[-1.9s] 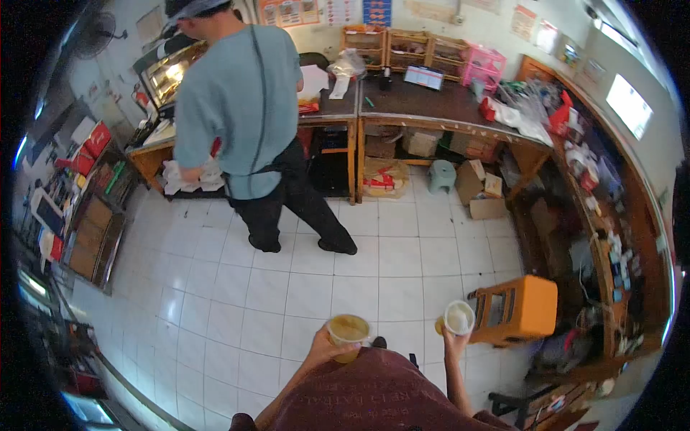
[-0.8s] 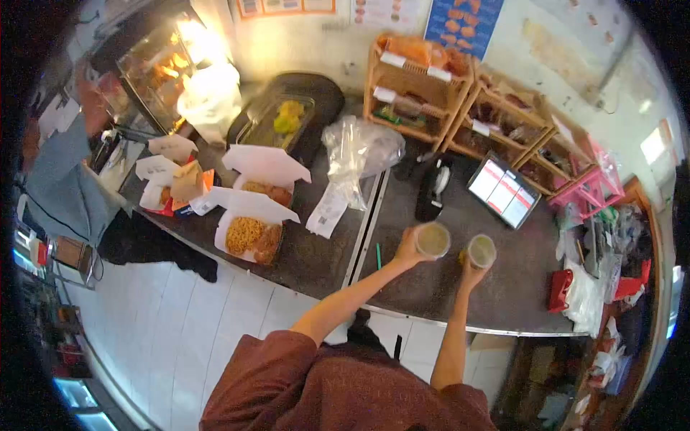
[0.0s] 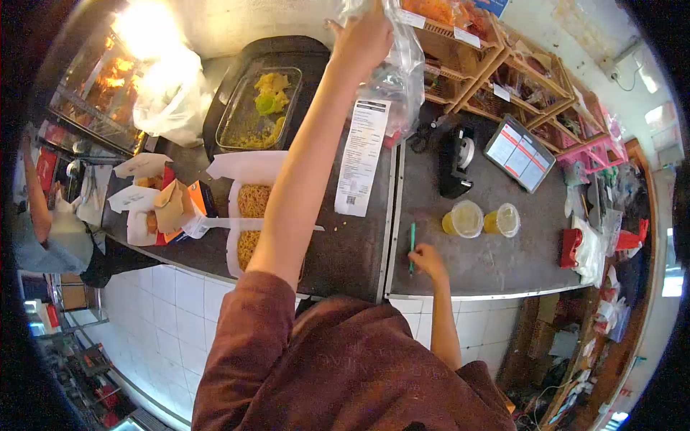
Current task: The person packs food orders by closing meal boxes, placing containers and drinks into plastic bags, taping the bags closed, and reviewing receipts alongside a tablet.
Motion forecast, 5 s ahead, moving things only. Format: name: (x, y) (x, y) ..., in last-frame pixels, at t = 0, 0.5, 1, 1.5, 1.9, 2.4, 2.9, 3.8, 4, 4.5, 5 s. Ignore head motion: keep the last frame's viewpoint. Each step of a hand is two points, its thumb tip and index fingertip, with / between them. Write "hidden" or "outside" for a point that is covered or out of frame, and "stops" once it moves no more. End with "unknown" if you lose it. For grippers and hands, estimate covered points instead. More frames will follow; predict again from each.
clear plastic bag: (386, 70) (375, 99) (375, 99) (375, 99) (366, 111) stops
printed paper receipt: (361, 157) (361, 163) (356, 169) (356, 171) (351, 180) (351, 192) stops
green pen: (412, 247) (398, 198) (374, 178) (374, 167) (379, 178) (439, 209) stops
red meal box: (248, 250) (248, 250) (248, 250) (248, 250) (248, 250) (265, 254) (272, 252) (272, 268) (271, 261) (285, 257) (303, 253)
left hand: (390, 45)/(385, 32) (367, 209)/(363, 189) (372, 218)/(368, 198) (365, 217)/(365, 201) (361, 226)/(365, 212) (220, 243)/(213, 231) (237, 265)/(233, 252) (256, 298)/(243, 264) (254, 287)/(253, 265) (276, 288)/(278, 271) (301, 284)/(300, 265)
right hand: (408, 255)/(414, 253) (388, 189)/(381, 183) (358, 174)/(359, 172) (357, 163)/(358, 162) (372, 172)/(377, 161) (291, 252)/(292, 228) (294, 267)/(300, 252) (290, 296)/(274, 274) (287, 290)/(275, 269) (449, 226)/(475, 196) (465, 185)/(481, 177)

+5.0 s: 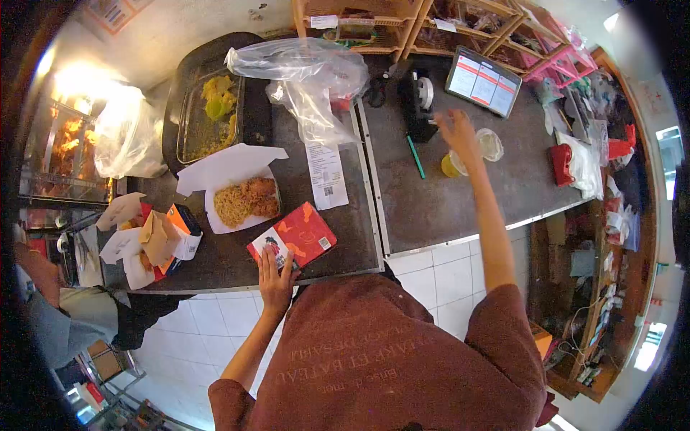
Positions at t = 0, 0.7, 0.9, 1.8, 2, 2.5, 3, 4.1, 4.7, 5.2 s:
red meal box: (292, 239) (292, 239) (294, 240) (294, 239) (306, 228) stops
red meal box: (244, 198) (244, 198) (244, 198) (244, 198) (244, 200) (271, 237) (271, 248) (283, 254) (275, 242) (282, 243)
left hand: (298, 271)/(290, 251) (298, 269)/(291, 249) (299, 267)/(291, 248) (258, 257)/(249, 239) (206, 219)/(205, 218) (230, 269)/(232, 272) (241, 280)/(234, 278) (280, 293)/(247, 270) (268, 279)/(264, 263) (298, 266)/(295, 247)
right hand: (432, 123)/(447, 111) (430, 136)/(420, 149) (417, 144)/(410, 157) (322, 208)/(335, 211) (274, 184)/(287, 186) (299, 205)/(312, 204) (295, 239)/(296, 223) (320, 260)/(293, 237) (304, 258)/(282, 234) (426, 104)/(434, 117)

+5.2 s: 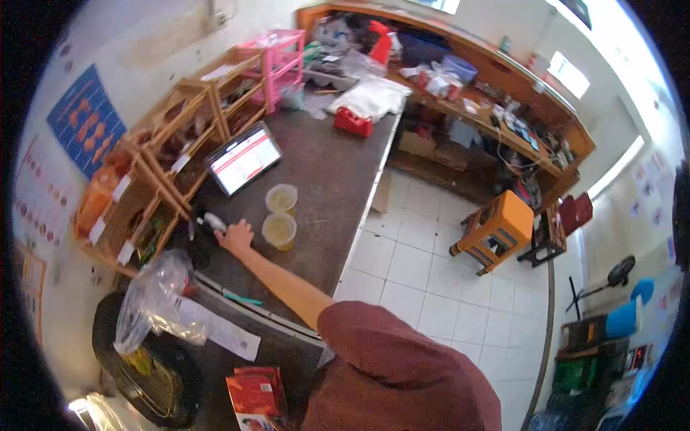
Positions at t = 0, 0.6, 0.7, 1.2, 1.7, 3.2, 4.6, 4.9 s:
clear plastic bag: (158, 302) (158, 302) (158, 302) (158, 302) (158, 302) (166, 318) (131, 351) (139, 351)
printed paper receipt: (223, 332) (223, 332) (223, 332) (223, 332) (223, 332) (223, 332) (188, 345) (199, 347)
red meal box: (264, 375) (264, 375) (264, 375) (264, 375) (264, 375) (264, 375) (264, 375) (267, 395)
red meal box: (253, 403) (252, 398) (252, 399) (251, 398) (253, 392) (156, 316) (150, 330) (126, 367)
left hand: (273, 405)/(257, 398) (267, 386)/(253, 376) (271, 379)/(259, 367) (363, 314)/(362, 303) (294, 357)/(294, 349) (184, 378)/(175, 375) (112, 399)/(95, 399) (129, 410)/(128, 402)
right hand: (220, 231)/(235, 230) (233, 255)/(238, 268) (233, 254)/(239, 267) (260, 412)/(281, 413) (278, 394)/(282, 382) (216, 314)/(148, 286) (154, 321)/(141, 328) (259, 415)/outside

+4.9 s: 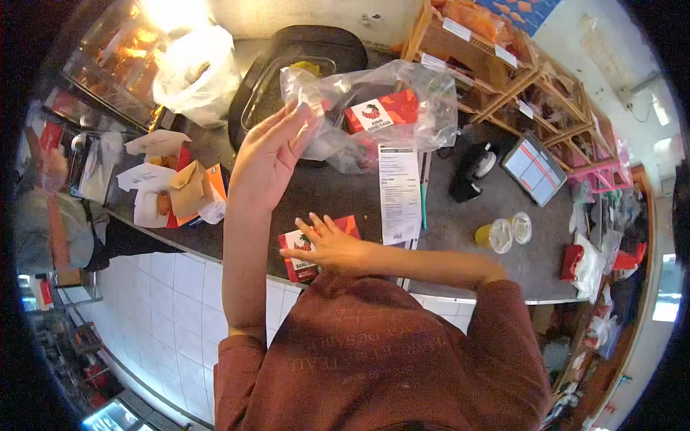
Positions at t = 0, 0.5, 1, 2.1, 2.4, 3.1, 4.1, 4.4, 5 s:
clear plastic bag: (372, 113) (375, 95) (386, 107) (426, 234) (410, 196) (368, 209) (400, 271) (470, 328) (558, 292)
printed paper receipt: (399, 194) (398, 196) (398, 198) (364, 288) (354, 266) (326, 259) hidden hidden (482, 324)
red meal box: (319, 248) (374, 192) (376, 108) (415, 238) (395, 238) (384, 236) (389, 281) (456, 330) (546, 304)
left hand: (295, 112)/(305, 108) (278, 140)/(287, 136) (371, 145)/(371, 131) (409, 232)/(421, 146) (399, 226)/(395, 200) (383, 259)/(385, 216) (438, 278)/(437, 256) (508, 344)/(503, 326) (569, 325)/(567, 323)
right hand: (320, 266)/(290, 248) (438, 243)/(382, 128) (408, 126)/(366, 85) (426, 194)/(452, 171) (487, 288)/(526, 146) (351, 205)/(382, 191) (464, 270)/(450, 263) (481, 338)/(478, 324) (546, 332)/(548, 322)

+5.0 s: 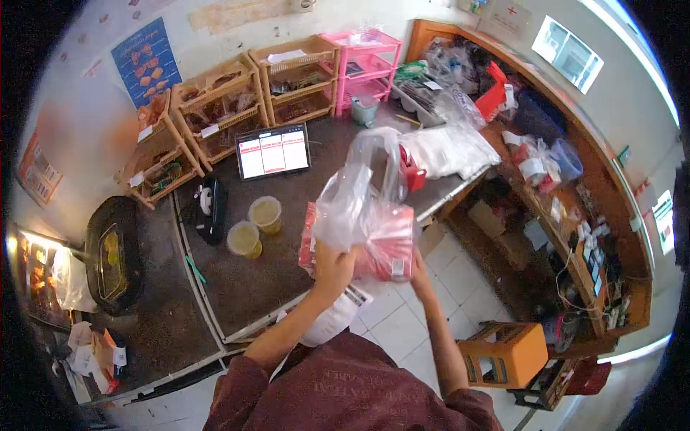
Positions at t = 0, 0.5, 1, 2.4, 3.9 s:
clear plastic bag: (361, 215) (341, 204) (342, 221) (326, 188) (329, 180)
printed paper receipt: (340, 312) (328, 280) hidden (330, 251) (333, 251)
red meal box: (361, 239) (333, 207) (329, 221) (343, 201) (330, 194)
left hand: (354, 241)/(351, 240) (334, 198)/(327, 191) (324, 202)/(321, 204) (330, 176)/(320, 174) (343, 174)/(338, 176)
right hand: (404, 259)/(403, 246) (355, 139)/(355, 137) (301, 140)/(300, 140) (345, 173)/(340, 168) (348, 170)/(341, 168)

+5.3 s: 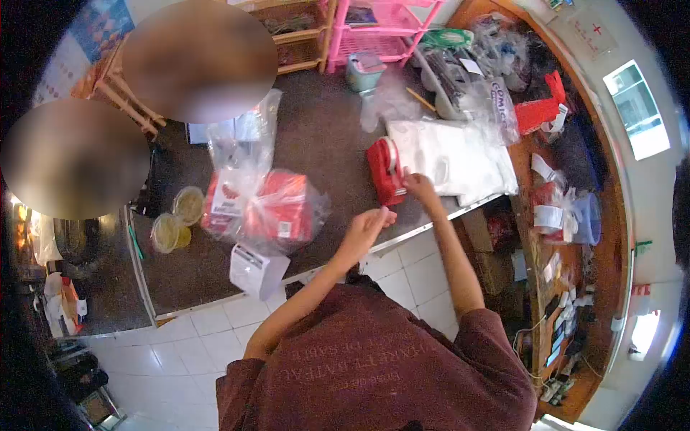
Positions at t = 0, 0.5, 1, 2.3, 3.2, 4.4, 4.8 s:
clear plastic bag: (259, 194) (259, 194) (259, 194) (259, 188) (237, 198) stops
printed paper receipt: (258, 270) (258, 270) (258, 270) (281, 269) hidden hidden (484, 237)
left hand: (381, 213)/(388, 217) (401, 203)/(397, 204) (216, 289)/(220, 283) (232, 234)/(229, 236) (412, 229)/(397, 226) (460, 247)/(450, 254) (494, 136)/(487, 139)
right hand: (402, 171)/(405, 181) (423, 272)/(427, 278) (320, 282)/(336, 284) (311, 240)/(325, 224) (474, 267)/(472, 270) (629, 206)/(624, 195) (638, 159)/(629, 147)

